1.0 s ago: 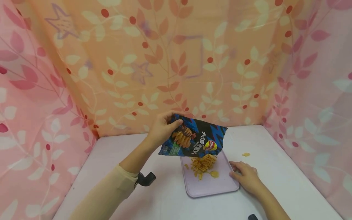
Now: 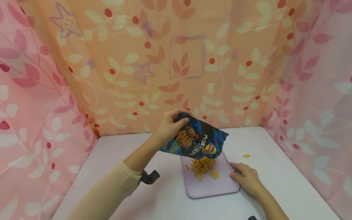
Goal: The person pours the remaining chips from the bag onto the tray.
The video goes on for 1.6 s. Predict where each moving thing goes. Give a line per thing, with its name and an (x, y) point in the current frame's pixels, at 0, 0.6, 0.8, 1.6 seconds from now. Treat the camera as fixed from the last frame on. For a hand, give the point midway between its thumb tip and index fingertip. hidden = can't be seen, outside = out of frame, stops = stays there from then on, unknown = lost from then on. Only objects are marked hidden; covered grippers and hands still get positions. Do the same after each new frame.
left hand: (191, 119) (186, 119) (183, 121) (175, 120)

